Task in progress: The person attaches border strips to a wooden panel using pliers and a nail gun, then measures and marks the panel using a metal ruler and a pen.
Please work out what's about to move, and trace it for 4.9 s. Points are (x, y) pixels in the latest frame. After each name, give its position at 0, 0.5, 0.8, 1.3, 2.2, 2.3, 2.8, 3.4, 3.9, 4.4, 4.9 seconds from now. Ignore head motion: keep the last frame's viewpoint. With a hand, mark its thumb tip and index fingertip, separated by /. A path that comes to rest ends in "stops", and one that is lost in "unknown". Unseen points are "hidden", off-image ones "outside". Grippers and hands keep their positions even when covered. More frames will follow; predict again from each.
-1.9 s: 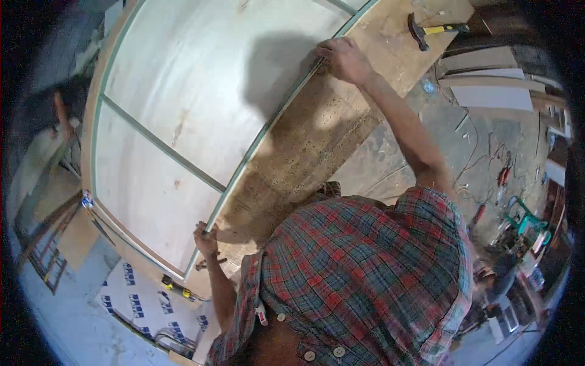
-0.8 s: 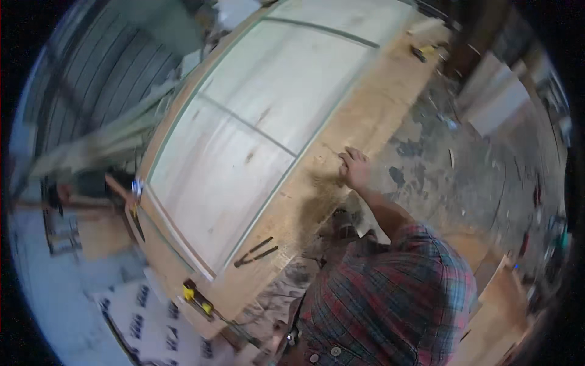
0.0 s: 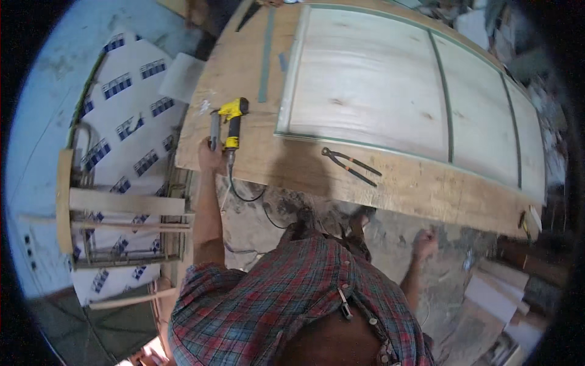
yellow pneumatic nail gun: (229, 123) (234, 123) (264, 171) (429, 235) (487, 217) (489, 211) (493, 204) (493, 204) (492, 217) (492, 216) (494, 208)
left hand: (224, 142)/(214, 139) (244, 138)/(238, 138) (277, 193)/(268, 187) (399, 255)/(402, 235) (475, 195)/(480, 182) (474, 184)/(478, 171) (471, 180)/(474, 170) (468, 176)/(469, 166) (481, 177)/(479, 167) (494, 183)/(491, 175) (491, 181)/(490, 177)
right hand: (425, 229)/(431, 226) (365, 267)/(367, 264) (378, 242)/(379, 235) (420, 254)/(419, 237) (488, 219)/(487, 215) (491, 214)/(490, 209) (494, 205)/(494, 199) (493, 203)/(493, 198) (493, 216)/(492, 212) (490, 214)/(489, 209) (492, 207)/(493, 201)

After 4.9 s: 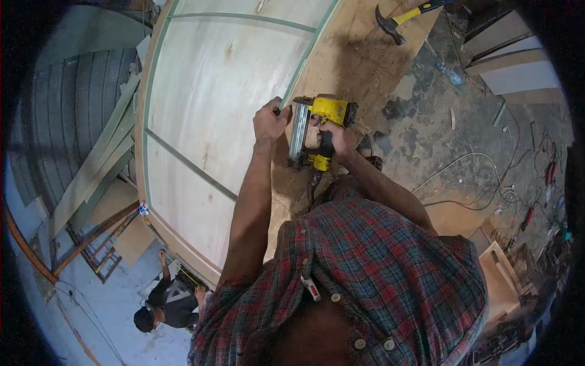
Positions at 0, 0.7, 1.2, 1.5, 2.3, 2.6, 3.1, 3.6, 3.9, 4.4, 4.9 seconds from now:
yellow pneumatic nail gun: (321, 127) (318, 128) (328, 128) (324, 126) (319, 123) (317, 121) (324, 115) stops
left hand: (287, 108)/(282, 106) (281, 132)/(275, 130) (279, 133)/(275, 133) (291, 114)/(276, 109) (285, 109)/(278, 113) (286, 109)/(279, 109) (287, 103)/(274, 106) (292, 89)/(284, 86) (292, 90)/(285, 88) (290, 93)/(282, 94) (268, 157)/(259, 152)
right hand: (321, 125)/(315, 118) (317, 126)/(311, 123) (330, 126)/(324, 122) (328, 119)/(323, 116) (321, 120)/(318, 115) (317, 117)/(314, 113) (325, 109)/(319, 104) (322, 110)/(320, 105) (322, 109)/(319, 104) (322, 110)/(319, 105) (333, 104)/(327, 100)

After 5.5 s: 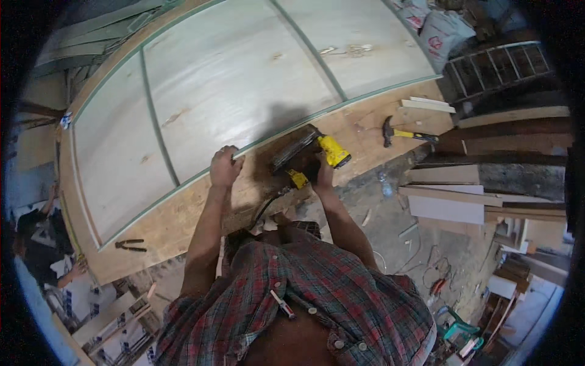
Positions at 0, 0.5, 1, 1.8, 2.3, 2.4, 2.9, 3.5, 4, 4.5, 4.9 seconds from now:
left hand: (244, 158)/(237, 152) (249, 157)/(237, 150) (245, 161)/(235, 154) (293, 143)/(283, 135) (292, 147)/(282, 142) (292, 147)/(282, 143) (289, 144)/(279, 139) (289, 133)/(279, 129) (285, 136)/(278, 128) (278, 156)/(265, 145) (318, 230)/(310, 229)
right hand: (318, 154)/(315, 150) (320, 153)/(320, 154) (317, 182)/(314, 181) (308, 136)/(306, 127) (308, 142)/(306, 131) (308, 142)/(306, 132) (305, 138)/(302, 129) (348, 146)/(349, 134) (350, 178)/(347, 167) (383, 141)/(377, 135) (425, 105)/(413, 93)

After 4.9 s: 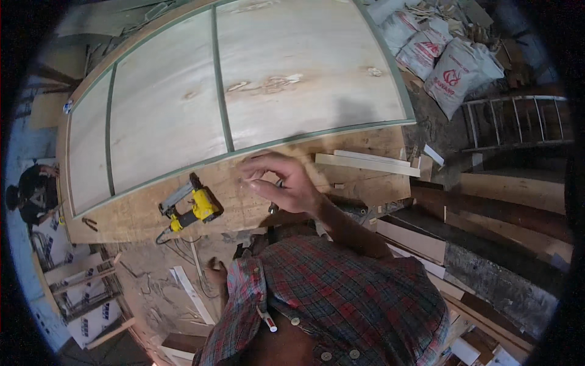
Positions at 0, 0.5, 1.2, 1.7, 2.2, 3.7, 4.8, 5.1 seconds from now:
white and blue marker pen: (267, 318) (267, 318) (267, 318) (267, 318) hidden (327, 246) (184, 321) (105, 234)
left hand: (218, 260)/(213, 257) (254, 278)/(255, 277) (279, 307)/(280, 306) outside outside outside outside (72, 303)/(77, 302)
right hand: (253, 190)/(243, 170) outside outside (316, 275)/(315, 264) (344, 256)/(347, 249) (278, 219)/(282, 214) (252, 240)/(255, 237) (273, 263)/(273, 261)

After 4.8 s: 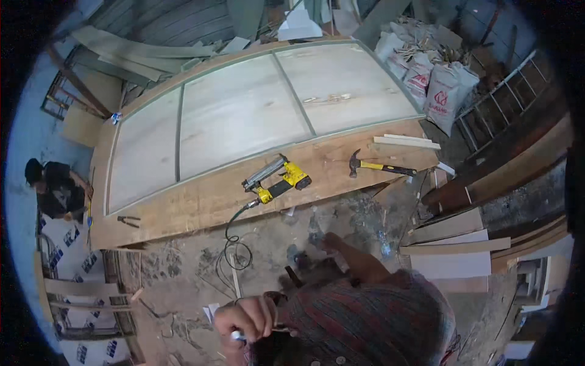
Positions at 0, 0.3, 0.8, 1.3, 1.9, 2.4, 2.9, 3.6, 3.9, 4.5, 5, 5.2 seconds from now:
white and blue marker pen: (239, 336) (149, 222) (348, 247) (414, 155) (397, 132) (404, 133) (411, 140) (421, 148) (425, 148) (422, 119) (411, 110) (412, 112)
left hand: (242, 357)/(249, 342) (121, 209)/(137, 202) (364, 249)/(353, 250) (426, 156)/(423, 156) (415, 122)/(407, 117) (416, 117)/(408, 118) (406, 119)/(406, 127) (406, 132)/(406, 138) (402, 135)/(406, 142) (403, 110)/(407, 115) (404, 82)/(406, 87) (407, 81)/(410, 85)
right hand: (316, 243)/(317, 243) (341, 258)/(340, 258) (347, 312)/(346, 314) (420, 284)/(417, 284) (450, 216)/(449, 216) (440, 160)/(438, 160) (433, 125)/(431, 126) (410, 89)/(412, 91) (392, 71)/(396, 73) (349, 46)/(346, 49) (313, 52)/(310, 53) (313, 51)/(312, 54)

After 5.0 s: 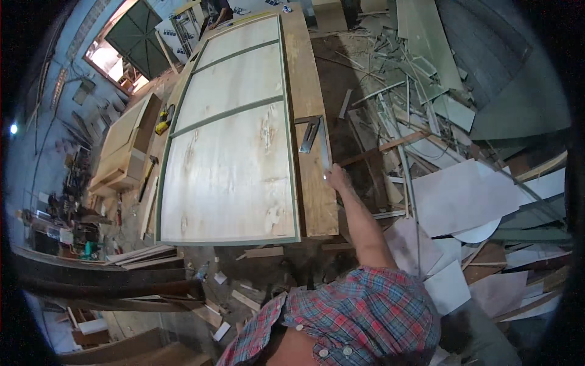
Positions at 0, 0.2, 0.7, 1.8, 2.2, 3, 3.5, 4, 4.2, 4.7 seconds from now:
white and blue marker pen: (201, 273) (201, 272) (203, 272) (327, 231) (388, 203) (403, 126) (398, 79) (377, 62) (368, 58) (316, 46)
metal try square: (324, 142) (324, 141) (332, 130) (456, 242) (398, 174) (443, 126) (426, 67) (359, 52) (330, 51) (285, 48)
left hand: (262, 313)/(260, 315) (264, 320)/(263, 324) (261, 314)/(260, 318) (422, 269)/(428, 254) (421, 203)/(425, 197) (428, 138)/(433, 128) (417, 83)/(420, 74) (374, 56)/(371, 49) (350, 46)/(348, 46) (296, 42)/(301, 49)
right hand: (325, 169)/(333, 167) (326, 167)/(331, 171) (346, 140)/(340, 151) (386, 281)/(389, 281) (415, 222)/(413, 220) (425, 141)/(421, 136) (412, 93)/(408, 92) (378, 78)/(374, 79) (362, 60)/(360, 62) (313, 48)/(312, 52)

